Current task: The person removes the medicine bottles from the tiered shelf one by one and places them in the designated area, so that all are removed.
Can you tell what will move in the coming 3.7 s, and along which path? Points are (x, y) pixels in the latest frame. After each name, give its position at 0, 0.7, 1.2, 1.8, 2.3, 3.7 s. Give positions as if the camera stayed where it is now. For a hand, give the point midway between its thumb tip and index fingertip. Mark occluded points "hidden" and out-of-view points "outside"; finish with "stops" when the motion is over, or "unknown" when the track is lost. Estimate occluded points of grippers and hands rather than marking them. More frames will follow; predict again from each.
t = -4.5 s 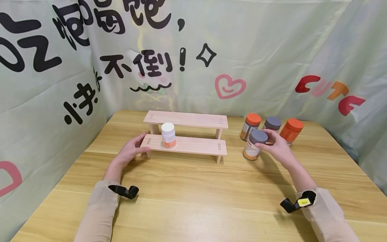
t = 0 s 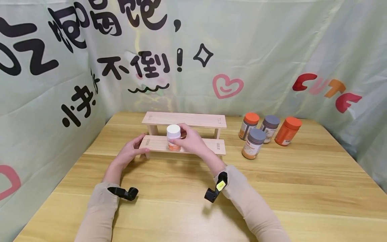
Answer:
small white medicine bottle: (174, 138) (197, 138) (213, 138) (241, 131) (266, 124) (276, 149)
right hand: (175, 135) (198, 135) (216, 134) (244, 127) (270, 119) (281, 145)

